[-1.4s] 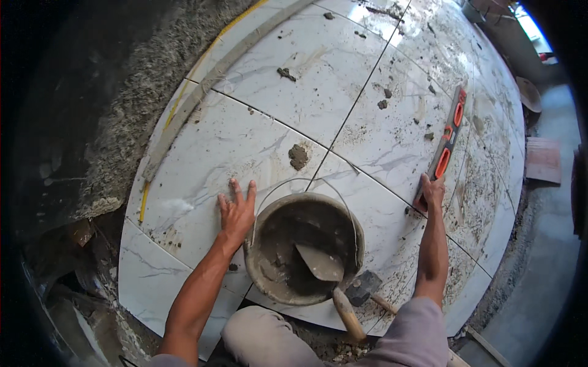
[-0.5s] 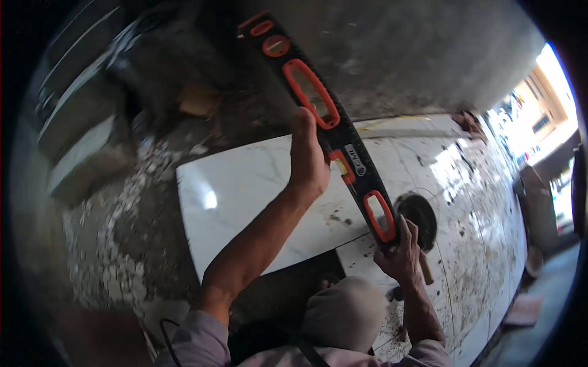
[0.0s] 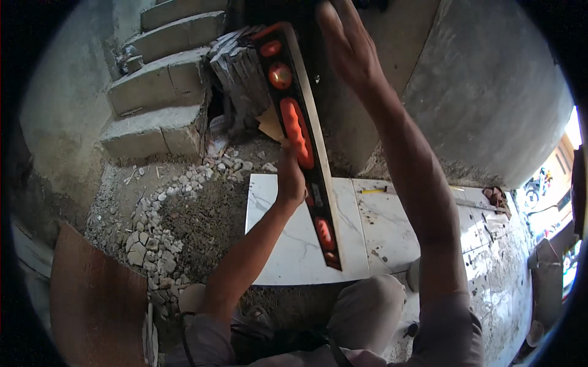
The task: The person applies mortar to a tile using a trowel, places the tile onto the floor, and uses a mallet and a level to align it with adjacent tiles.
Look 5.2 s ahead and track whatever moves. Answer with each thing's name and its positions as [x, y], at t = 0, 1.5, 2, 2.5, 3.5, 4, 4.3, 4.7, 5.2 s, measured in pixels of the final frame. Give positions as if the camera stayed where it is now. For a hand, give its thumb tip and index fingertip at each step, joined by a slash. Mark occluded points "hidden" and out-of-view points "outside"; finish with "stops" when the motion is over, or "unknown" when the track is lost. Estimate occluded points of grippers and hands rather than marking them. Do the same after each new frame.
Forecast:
black and orange spirit level: [314, 182] [254, 147] [282, 98] [309, 156] [321, 221] [330, 224] [340, 226] [336, 227] [335, 224]
left hand: [281, 142]/[300, 134] [211, 125]/[223, 122] [299, 145]/[283, 134] [279, 114]/[277, 110] [332, 229]/[327, 218] [339, 233]/[335, 223] [350, 235]/[346, 225] [346, 237]/[343, 216] [331, 268]/[345, 253]
right hand: [319, 11]/outside [379, 258]/[392, 239] [283, 128]/[319, 107] [355, 287]/[354, 285] [358, 302]/[357, 297] [357, 296]/[357, 292] [356, 298]/[355, 293] [353, 300]/[353, 295] [342, 251]/[321, 251]

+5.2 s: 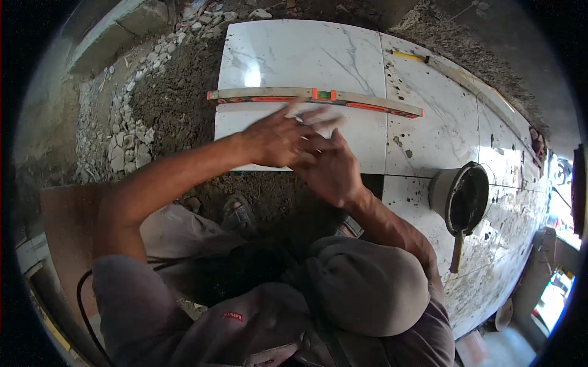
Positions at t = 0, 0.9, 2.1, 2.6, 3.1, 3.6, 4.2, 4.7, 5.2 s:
rubber mallet with wooden handle: [418, 263] [418, 263] [418, 263] [418, 263] [418, 263] [418, 263] [418, 227] [306, 109] [261, 127]
left hand: [314, 164]/[339, 145] [211, 114]/[215, 92] [215, 107]/[216, 96] [213, 108]/[213, 98] [213, 108]/[212, 98] [203, 109]/[203, 77] [259, 158]/[269, 127] [258, 126]/[264, 114] [222, 129]/[235, 114]
right hand: [330, 145]/[299, 137] [328, 203]/[328, 198] [429, 124]/[426, 124] [427, 113]/[423, 111] [424, 110]/[420, 109] [403, 225]/[416, 218] [411, 229]/[417, 224] [317, 156]/[326, 144] [287, 155]/[291, 140]

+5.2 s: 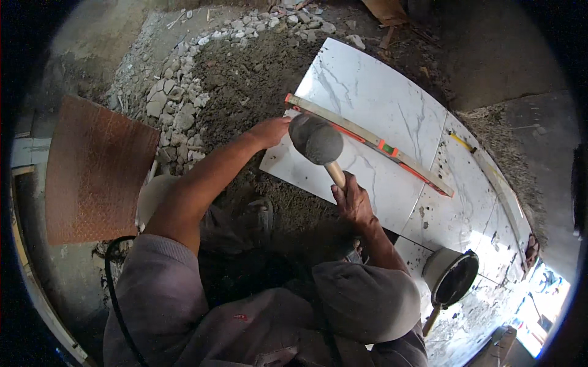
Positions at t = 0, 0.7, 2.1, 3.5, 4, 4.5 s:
rubber mallet with wooden handle: [324, 153] [319, 149] [348, 56] [352, 47] [344, 56] [345, 57]
left hand: [280, 133]/[296, 125] [277, 133]/[287, 124] [294, 150]/[300, 124] [290, 151]/[295, 129] stops
right hand: [335, 188]/[342, 176] [334, 188]/[344, 183] [368, 89]/[376, 85] [368, 81]/[377, 81] [364, 90]/[371, 88] [361, 91]/[370, 92]

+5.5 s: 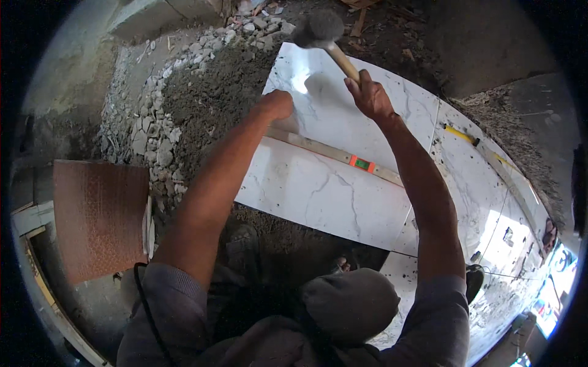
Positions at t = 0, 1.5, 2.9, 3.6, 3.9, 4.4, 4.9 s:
black and orange spirit level: [361, 164] [361, 164] [361, 164] [356, 160] [355, 160] [360, 162] [343, 145]
rubber mallet with wooden handle: [327, 41] [306, 62] [472, 147] [372, 274] [370, 269] [359, 266] [364, 273]
left hand: [283, 108]/[283, 107] [278, 111]/[279, 107] [280, 102]/[287, 98] [339, 163]/[350, 142] [344, 160]/[353, 146] [373, 169]/[353, 141] [349, 127]/[334, 131]
right hand: [346, 84]/[357, 85] [332, 92]/[343, 90] [413, 171]/[423, 159] [357, 287]/[364, 280] [356, 282]/[364, 275] [346, 281]/[352, 274] [348, 285]/[357, 277]

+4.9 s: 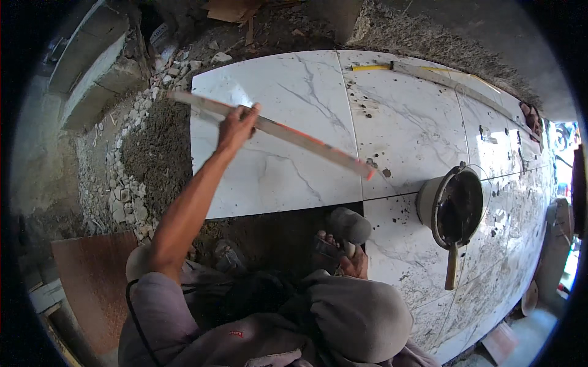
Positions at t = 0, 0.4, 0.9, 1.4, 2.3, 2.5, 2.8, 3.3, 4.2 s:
black and orange spirit level: [262, 124] [210, 94] [248, 110] [252, 111] stops
rubber mallet with wooden handle: [349, 234] [396, 183] [402, 173] [404, 174] [392, 175] [392, 175] [392, 175] [392, 175] [422, 166]
left hand: [260, 108]/[254, 119] [218, 88]/[205, 57] [250, 119]/[258, 104] [256, 118]/[265, 101] [226, 189]/[229, 148] [228, 190]/[230, 148] unknown
right hand: [343, 255]/[349, 244] [390, 205]/[399, 200] [396, 195]/[406, 188] [396, 195]/[406, 188] [367, 198]/[379, 180] [342, 193]/[349, 174] [342, 195]/[348, 177] [340, 195]/[346, 178] [408, 185]/[415, 177]

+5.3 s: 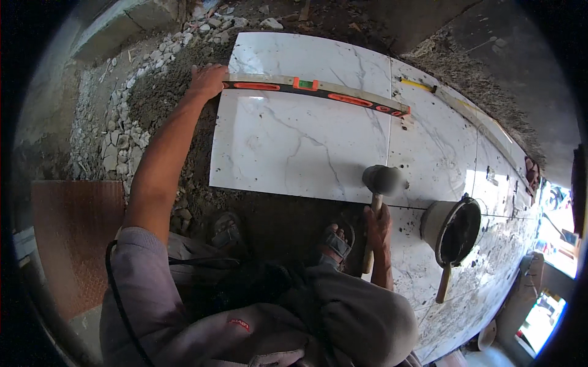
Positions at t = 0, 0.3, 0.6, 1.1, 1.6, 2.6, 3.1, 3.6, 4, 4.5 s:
rubber mallet with wooden handle: [380, 188] [377, 189] [374, 188] [374, 188] [374, 187] [409, 164] [355, 83] [308, 72] [270, 71] [231, 82]
left hand: [222, 86]/[226, 69] [222, 87]/[224, 72] [224, 85]/[223, 74] [222, 85]/[224, 74] [224, 85]/[225, 74] [258, 130]/[256, 111] [256, 151]/[245, 118] [257, 153]/[243, 125] [260, 151]/[245, 125] [254, 157]/[240, 131]
right hand: [369, 208]/[373, 211] [364, 208]/[370, 212] [364, 209]/[370, 211] [364, 209]/[371, 213] [363, 208]/[370, 212] [386, 176]/[387, 180] [295, 84]/[300, 76] [263, 76]/[269, 71] [232, 87]/[237, 74] [207, 99]/[201, 72]

